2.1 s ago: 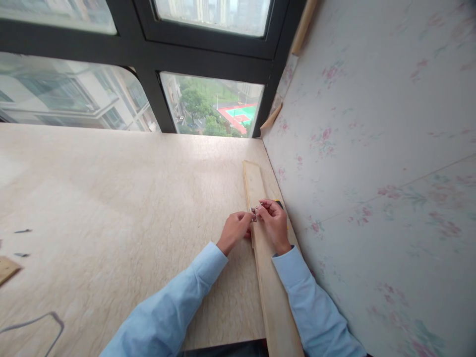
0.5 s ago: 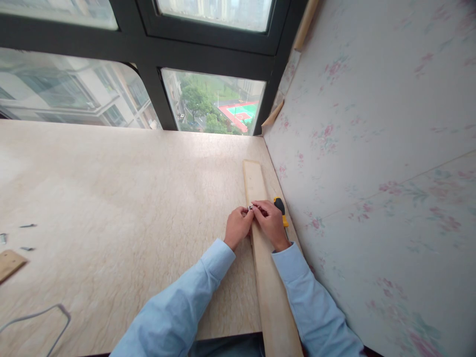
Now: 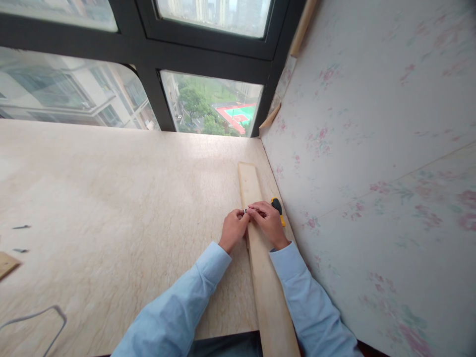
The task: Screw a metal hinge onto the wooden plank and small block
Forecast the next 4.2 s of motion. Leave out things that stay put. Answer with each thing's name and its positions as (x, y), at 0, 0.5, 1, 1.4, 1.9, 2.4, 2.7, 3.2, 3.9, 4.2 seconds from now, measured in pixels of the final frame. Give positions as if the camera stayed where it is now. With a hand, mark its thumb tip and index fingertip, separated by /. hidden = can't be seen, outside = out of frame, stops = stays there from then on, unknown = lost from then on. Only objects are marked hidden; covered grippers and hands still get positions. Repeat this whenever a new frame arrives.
yellow and black screwdriver: (278, 209) (276, 210) (272, 217) (272, 209) (265, 201) (254, 190) (250, 196) (252, 199) (253, 209) (255, 221)
long wooden plank: (263, 265) (251, 265) (252, 269) stops
small metal hinge: (246, 212) (238, 216) stops
small metal screw: (248, 209) (239, 212) stops
left hand: (249, 214)/(248, 218) (240, 217)/(240, 221) stops
right hand: (250, 209)/(248, 208) (274, 206)/(275, 202) (268, 207)/(270, 205) (280, 200)/(278, 193) (273, 188)/(273, 176) (256, 182)/(259, 169) (253, 187)/(256, 175) (254, 188)/(255, 175) (247, 195)/(252, 170) (253, 200)/(253, 164)

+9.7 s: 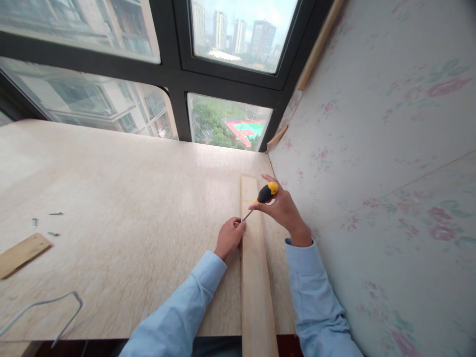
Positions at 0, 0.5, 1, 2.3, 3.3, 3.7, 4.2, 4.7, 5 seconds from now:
yellow and black screwdriver: (262, 198) (259, 201) (260, 204) (263, 205) (261, 198) (262, 205) (263, 199) (269, 191) (274, 197)
right hand: (250, 205)/(261, 174) (254, 208)/(257, 195) (258, 211)/(251, 192) (260, 213)/(257, 195) (252, 207)/(260, 200) (257, 215)/(250, 200) (255, 211)/(255, 195) (259, 199)/(264, 192) (265, 193)/(274, 196)

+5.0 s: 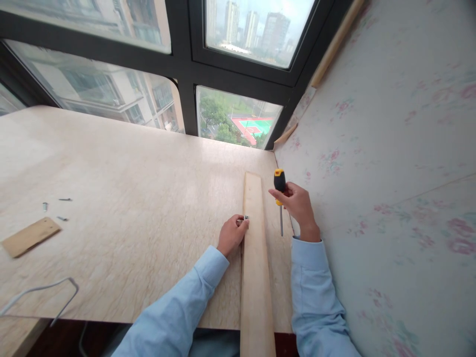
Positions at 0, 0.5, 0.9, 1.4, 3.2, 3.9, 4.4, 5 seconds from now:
yellow and black screwdriver: (280, 196) (276, 217) (275, 215) hidden (274, 215) stops
long wooden plank: (256, 266) (255, 264) (256, 262) (256, 268) (239, 206) (246, 236) (251, 214) (256, 270)
small metal screw: (62, 218) (62, 218) (62, 218) (62, 218) (62, 218) (62, 221) (112, 207) (240, 215)
right hand: (270, 192)/(279, 196) (268, 216)/(275, 215) (270, 210)/(278, 212) (257, 208)/(261, 206) (58, 220)/(63, 215) (63, 219)/(69, 222) (108, 211)/(112, 211) (239, 216)/(243, 215)

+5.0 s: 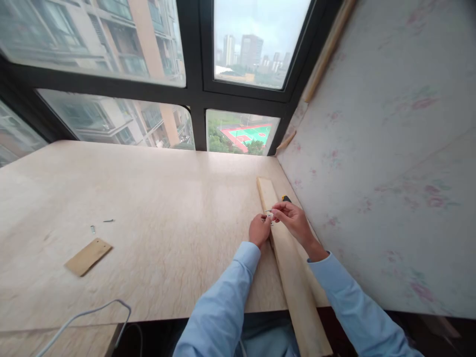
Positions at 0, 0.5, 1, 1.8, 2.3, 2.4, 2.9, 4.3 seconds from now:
yellow and black screwdriver: (286, 199) (286, 199) (286, 199) (286, 199) (286, 199) (286, 199) (292, 210) (301, 208)
small metal screw: (270, 210) (280, 219) (274, 223) stops
right hand: (272, 210)/(272, 210) (284, 219)/(283, 219) (278, 221)/(274, 222) (279, 224)/(275, 224) (280, 225)/(274, 224) (281, 223)/(277, 220) (290, 215)/(291, 207) (297, 211)/(296, 203)

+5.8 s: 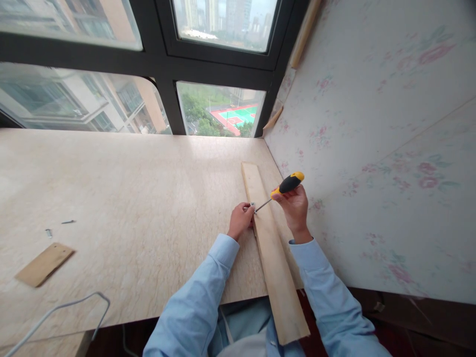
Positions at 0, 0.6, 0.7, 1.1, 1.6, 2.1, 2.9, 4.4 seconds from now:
right hand: (273, 195)/(284, 188) (270, 199)/(272, 185) (269, 198)/(273, 187) (272, 201)/(274, 184) (270, 195)/(271, 184) (271, 201)/(276, 189) (273, 200)/(274, 185) (271, 199)/(276, 181)

